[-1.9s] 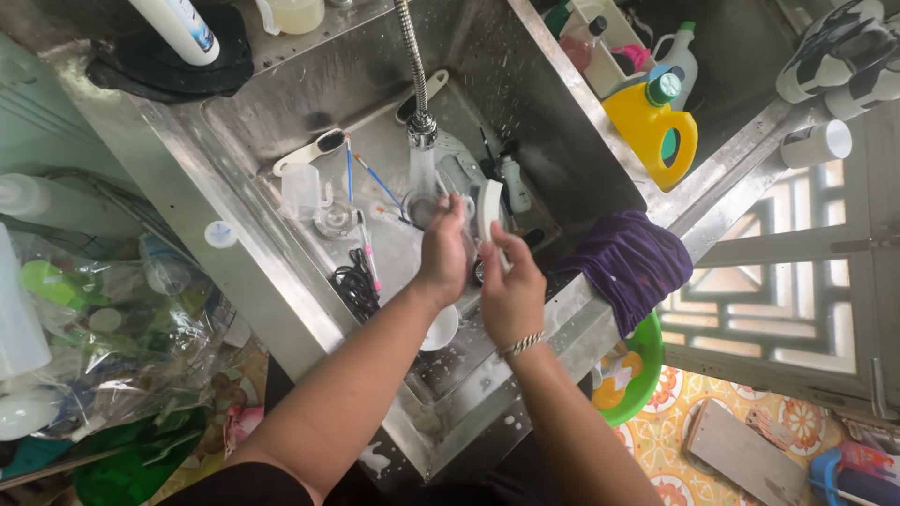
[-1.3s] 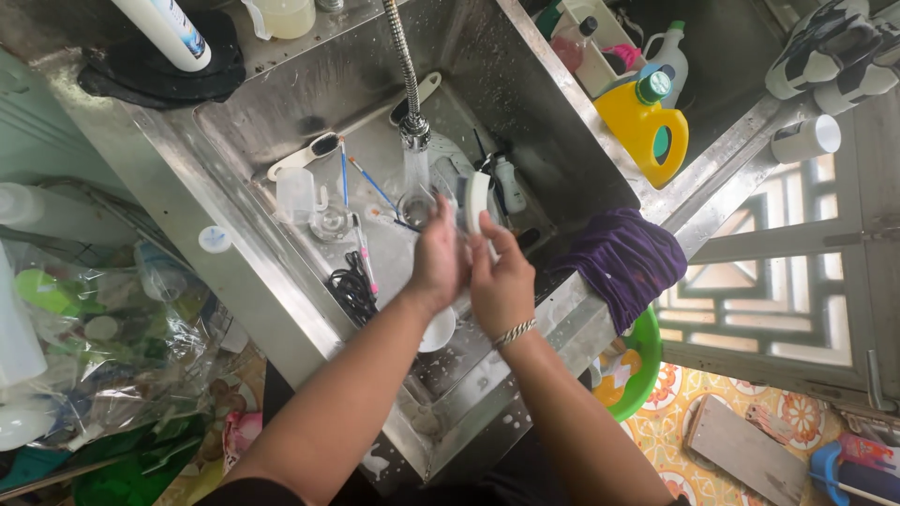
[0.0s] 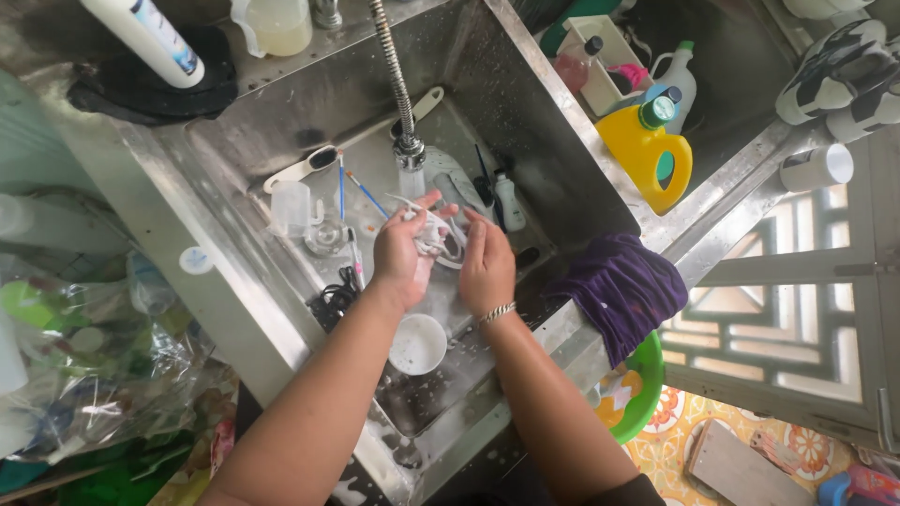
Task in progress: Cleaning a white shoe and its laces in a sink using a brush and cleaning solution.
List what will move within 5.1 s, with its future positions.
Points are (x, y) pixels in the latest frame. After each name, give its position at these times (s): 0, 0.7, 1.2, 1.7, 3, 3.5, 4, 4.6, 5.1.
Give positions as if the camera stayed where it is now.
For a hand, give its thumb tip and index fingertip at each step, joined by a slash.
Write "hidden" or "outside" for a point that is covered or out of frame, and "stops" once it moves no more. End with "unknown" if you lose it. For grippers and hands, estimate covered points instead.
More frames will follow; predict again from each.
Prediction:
white shoelaces: (435, 232) (453, 253) (442, 236) (430, 218) (473, 217) (436, 216) (424, 224) (424, 220) (420, 216)
flexible chrome faucet sprayer: (408, 146) (408, 146) (408, 146) (408, 146) (408, 146) (430, 166) (418, 172) stops
left hand: (423, 213)/(434, 193) (430, 205)/(469, 217) (446, 223)/(481, 209) (400, 198)/(457, 186) (376, 168)/(375, 161) (432, 149)/(437, 153) (416, 147)/(421, 150) (418, 149)/(421, 160) (418, 149)/(419, 160)
right hand: (476, 224)/(468, 212) (496, 197)/(480, 226) (446, 221)/(465, 167) (431, 242)/(426, 200) (470, 194)/(461, 179) (433, 190)/(425, 182) (434, 178)/(416, 172) (432, 185)/(416, 176) (440, 171)/(410, 180)

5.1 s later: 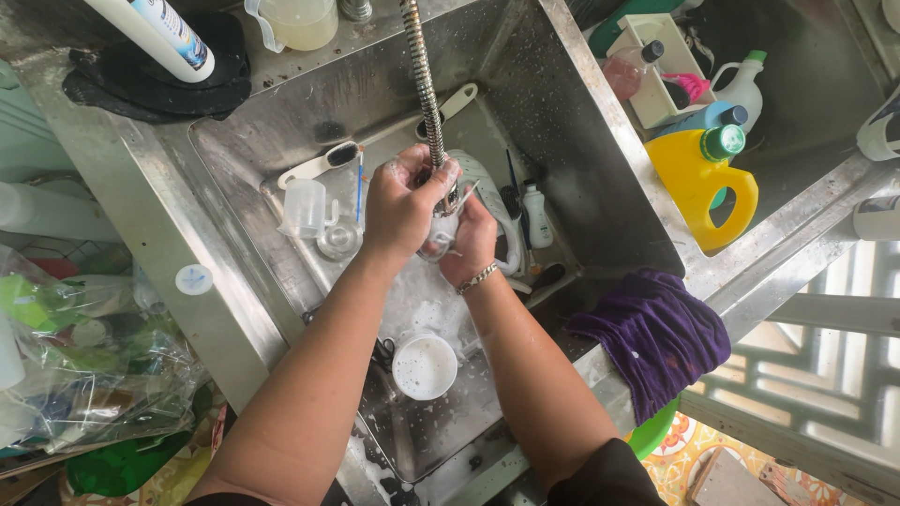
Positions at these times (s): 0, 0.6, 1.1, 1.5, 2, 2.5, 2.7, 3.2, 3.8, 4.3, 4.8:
white shoelaces: (444, 232) hidden hidden hidden hidden hidden hidden (483, 204) (470, 219) (455, 237) (453, 245)
flexible chrome faucet sprayer: (443, 190) (439, 178) (434, 193) (438, 190) (455, 185) (458, 185) (465, 189) (460, 181) stops
left hand: (451, 166)/(451, 178) (413, 163)/(438, 159) (424, 205)/(438, 202) (433, 191)/(451, 186) (430, 149)/(460, 152) (438, 148)/(472, 173) stops
right hand: (472, 183)/(437, 190) (448, 182)/(455, 151) (432, 224)/(431, 188) (436, 218)/(438, 180) (443, 205)/(434, 198) (457, 193)/(445, 190) (452, 192)/(450, 193) (495, 183)/(477, 192) (464, 223)/(458, 203) (464, 206)/(451, 192) (450, 208)/(444, 206)

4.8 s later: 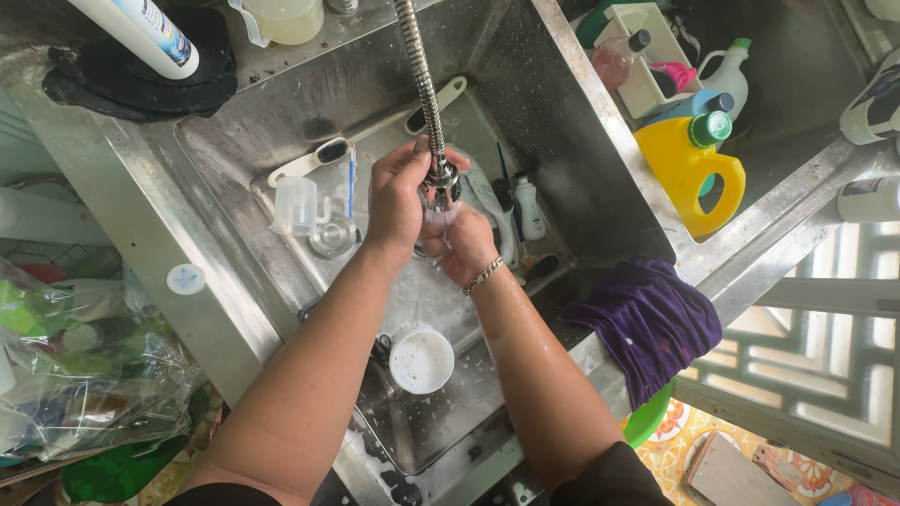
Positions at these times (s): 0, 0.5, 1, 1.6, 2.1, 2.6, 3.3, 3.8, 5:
white shoelaces: (440, 236) (443, 226) (442, 230) (416, 124) (451, 213) (469, 197) (469, 205) (450, 193) (459, 175)
flexible chrome faucet sprayer: (442, 177) (442, 178) (442, 180) (448, 176) (457, 175) (434, 180) (427, 187) (449, 145) (449, 145)
left hand: (424, 141)/(455, 162) (425, 141)/(454, 161) (422, 139)/(456, 162) (433, 143)/(466, 162) (442, 150)/(468, 149) (416, 175)/(436, 163) (433, 179)/(465, 193) (429, 178)/(453, 167) (450, 158)/(460, 167)
right hand: (436, 199)/(430, 198) (440, 197)/(428, 191) (446, 186)/(432, 195) (454, 97)/(431, 106) (457, 198)/(452, 193) (444, 199)/(440, 179) (457, 189)/(434, 177) (447, 204)/(467, 187) (468, 172)/(472, 165)

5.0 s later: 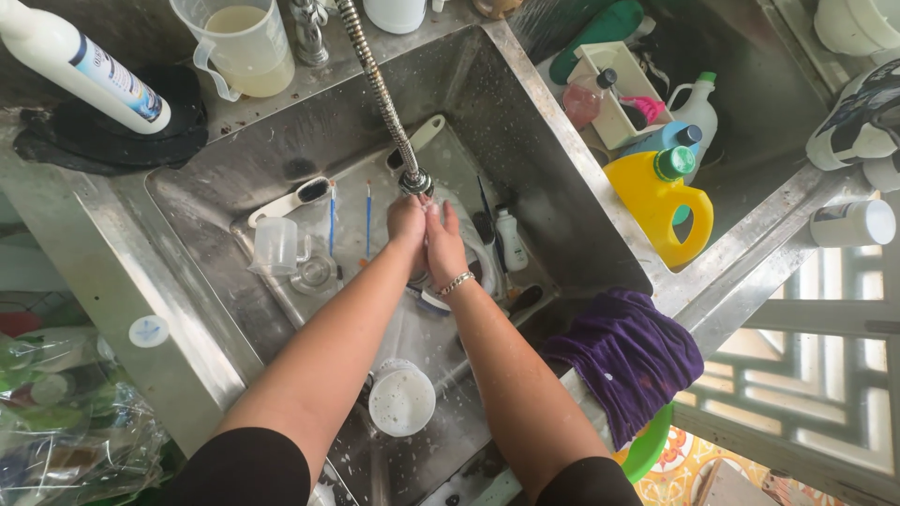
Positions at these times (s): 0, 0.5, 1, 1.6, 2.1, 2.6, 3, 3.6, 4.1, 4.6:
white shoelaces: (426, 208) (420, 219) (418, 216) (444, 233) (466, 247) hidden hidden hidden hidden hidden
white sneaker: (468, 235) (468, 235) (468, 235) (448, 232) (422, 220) (412, 253) (410, 240) (422, 230) (433, 213) (445, 206)
left hand: (417, 192)/(428, 200) (379, 176)/(416, 193) (400, 178)/(426, 186) (395, 208)/(392, 183) (420, 237)/(410, 239) (388, 263)/(391, 256) (379, 224)/(384, 243) (390, 257)/(403, 230) (389, 222)/(399, 233) (390, 256)/(398, 235)
right hand: (432, 206)/(439, 197) (429, 196)/(420, 184) (431, 191)/(418, 190) (476, 256)/(483, 253) (439, 254)/(454, 256) (398, 255)/(411, 265) (408, 248)/(413, 239) (422, 242)/(428, 234) (425, 229)/(434, 218) (440, 221)/(451, 216)

